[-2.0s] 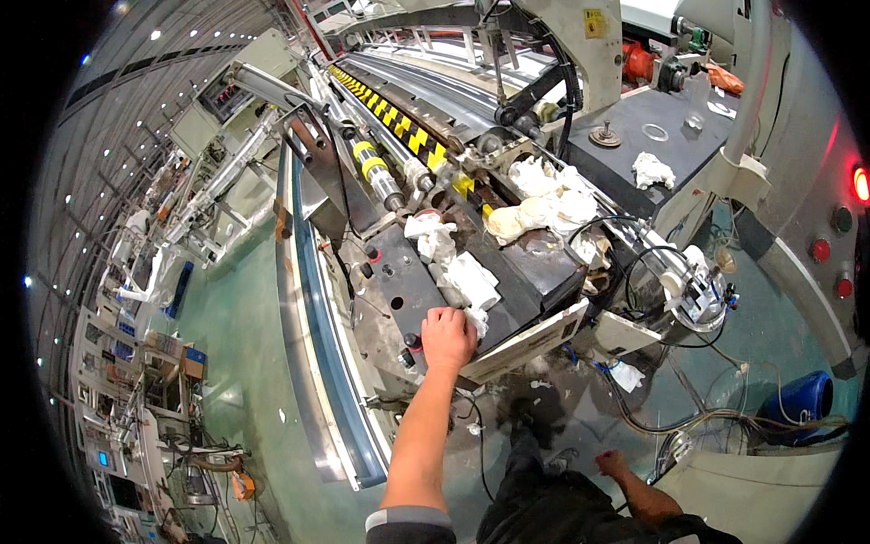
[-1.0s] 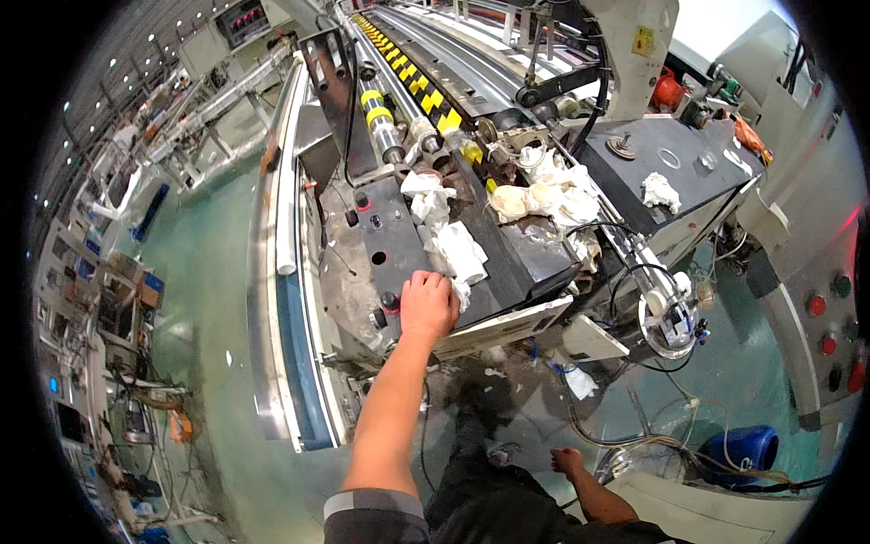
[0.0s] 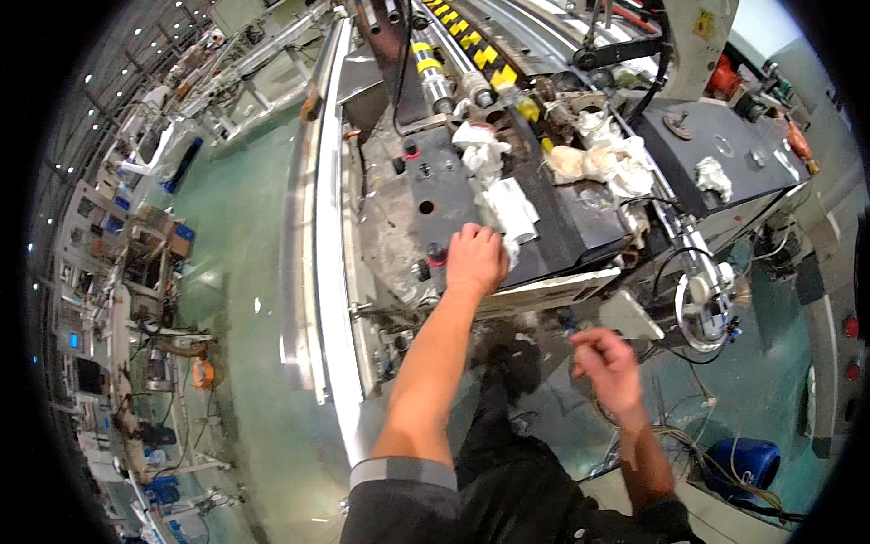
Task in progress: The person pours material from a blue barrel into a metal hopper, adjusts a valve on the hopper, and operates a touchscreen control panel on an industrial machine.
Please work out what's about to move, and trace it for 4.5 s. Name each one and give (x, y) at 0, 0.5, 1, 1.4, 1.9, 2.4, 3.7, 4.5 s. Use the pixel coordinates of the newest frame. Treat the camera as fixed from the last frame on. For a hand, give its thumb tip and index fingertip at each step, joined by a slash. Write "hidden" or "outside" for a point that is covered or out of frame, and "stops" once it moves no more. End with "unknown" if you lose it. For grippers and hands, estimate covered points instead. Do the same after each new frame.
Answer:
right hand: (582, 353)/(575, 348) outside/(597, 439) (551, 360)/(553, 363) (554, 471)/(556, 477) (550, 474)/(553, 473) (554, 444)/(557, 443) (567, 413)/(569, 412) (569, 412)/(571, 411)

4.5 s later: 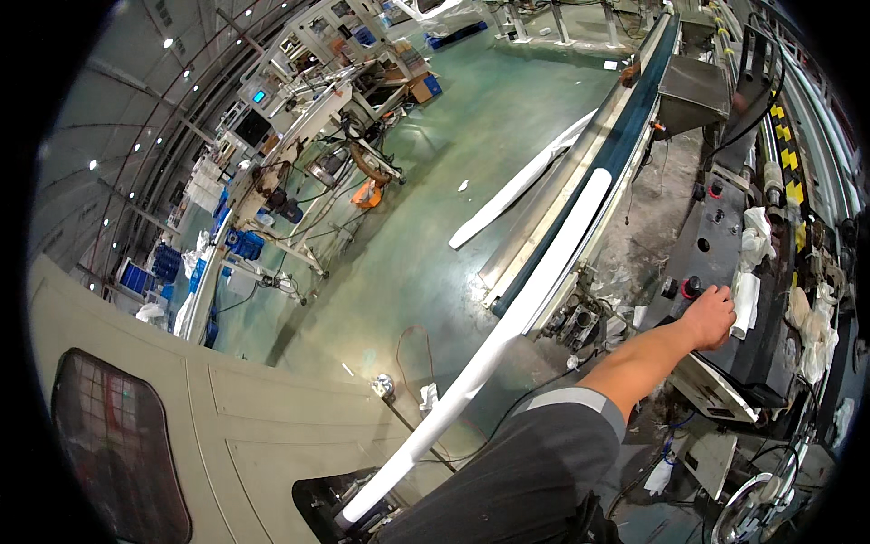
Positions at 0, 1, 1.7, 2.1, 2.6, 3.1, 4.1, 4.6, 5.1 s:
right hand: (614, 484)/(614, 485) (610, 486)/(610, 487) (555, 511)/(558, 510) (557, 510)/(558, 511) (556, 510)/(559, 510) (564, 519)/(567, 523) unknown

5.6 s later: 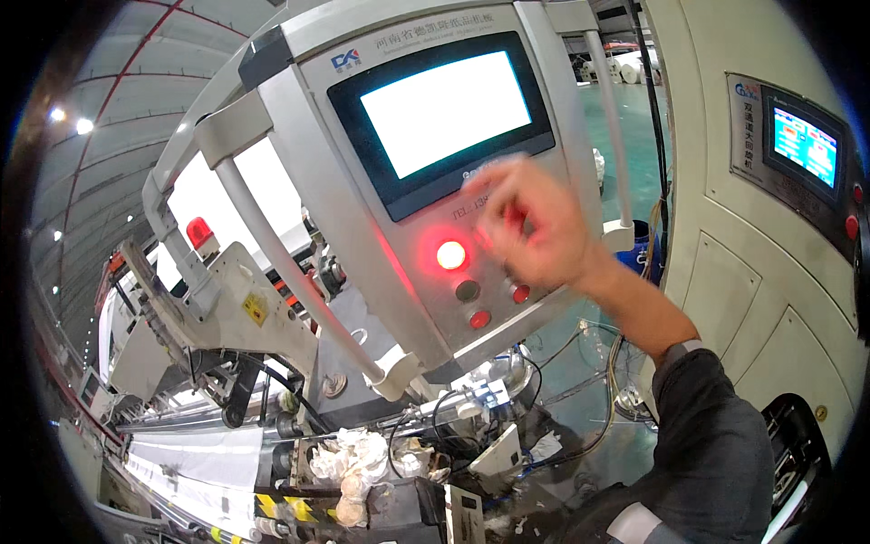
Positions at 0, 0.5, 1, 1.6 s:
right hand: (483, 229)/(491, 214) (337, 368)/(341, 296) (340, 356)/(352, 300) (340, 358)/(349, 302)

